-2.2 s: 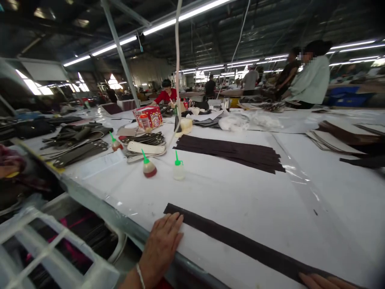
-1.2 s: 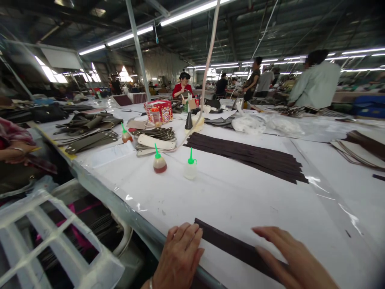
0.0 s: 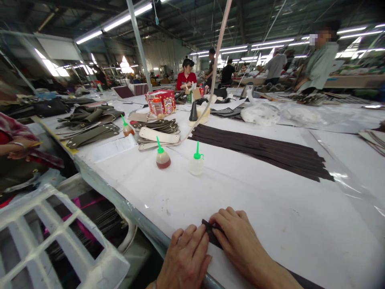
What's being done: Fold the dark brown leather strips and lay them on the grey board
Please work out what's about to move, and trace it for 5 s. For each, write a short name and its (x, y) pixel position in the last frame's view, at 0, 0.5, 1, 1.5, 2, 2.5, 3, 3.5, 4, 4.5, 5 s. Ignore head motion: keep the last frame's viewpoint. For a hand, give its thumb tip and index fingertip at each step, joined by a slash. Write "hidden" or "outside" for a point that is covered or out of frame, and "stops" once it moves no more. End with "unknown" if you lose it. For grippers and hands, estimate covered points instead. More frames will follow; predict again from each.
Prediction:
dark brown leather strip: (283, 271) (276, 266) (275, 266) (273, 264) (271, 263) (268, 262) (274, 267) (297, 280) (307, 284) outside outside
left hand: (209, 254)/(210, 235) (208, 253)/(209, 235) (209, 253)/(209, 233) (205, 250)/(206, 231) (202, 248)/(204, 230) (200, 247)/(203, 229) (197, 234)/(205, 231) (205, 229)/(216, 228) (201, 233)/(218, 229) (198, 234)/(218, 231) (200, 235)/(231, 240)
right hand: (218, 227)/(210, 228) (217, 229)/(207, 227) (216, 238)/(205, 229) (215, 235)/(205, 227) (215, 236)/(204, 226) (218, 238)/(201, 223) (216, 231)/(202, 209) (224, 237)/(220, 241) (229, 245)/(227, 247) (238, 252)/(234, 251) (255, 263)/(248, 261)

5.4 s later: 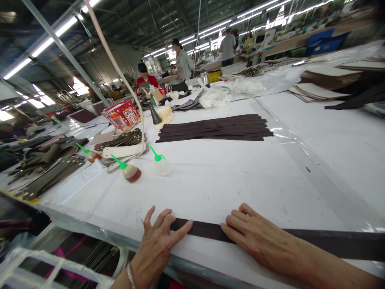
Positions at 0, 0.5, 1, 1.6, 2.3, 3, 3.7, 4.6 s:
dark brown leather strip: (286, 236) (300, 239) (322, 240) (314, 245) (298, 234) (281, 236) (275, 235) (273, 231)
left hand: (168, 228)/(192, 222) (213, 239)/(228, 225) (211, 245)/(236, 227) (222, 240)/(241, 229) (212, 227)/(218, 212) (205, 231)/(218, 216) (221, 231)/(236, 219) (219, 232)/(238, 216)
right hand: (232, 233)/(226, 236) (237, 235)/(234, 236) (265, 242)/(262, 245) (283, 238)/(275, 238) (252, 228)/(242, 217) (261, 229)/(252, 226) (276, 228)/(267, 232) (287, 223)/(264, 224)

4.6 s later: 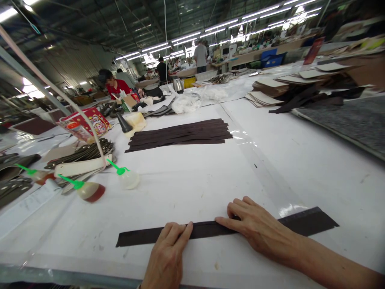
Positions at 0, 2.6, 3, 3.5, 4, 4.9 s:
dark brown leather strip: (224, 229) (188, 262) (201, 235) (195, 232) (201, 229) (213, 229)
left hand: (179, 241)/(195, 221) (144, 256)/(145, 231) (141, 249)/(142, 229) (164, 255)/(169, 236) (161, 251)/(168, 234) (153, 239)/(166, 226)

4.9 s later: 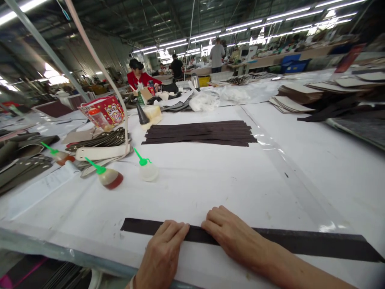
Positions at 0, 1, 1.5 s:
dark brown leather strip: (247, 238) (234, 237) (233, 240)
left hand: (179, 238)/(193, 225) (178, 241)/(204, 226) (194, 240)/(215, 225)
right hand: (210, 229)/(210, 237) (231, 239)/(226, 240) (245, 237)/(241, 242)

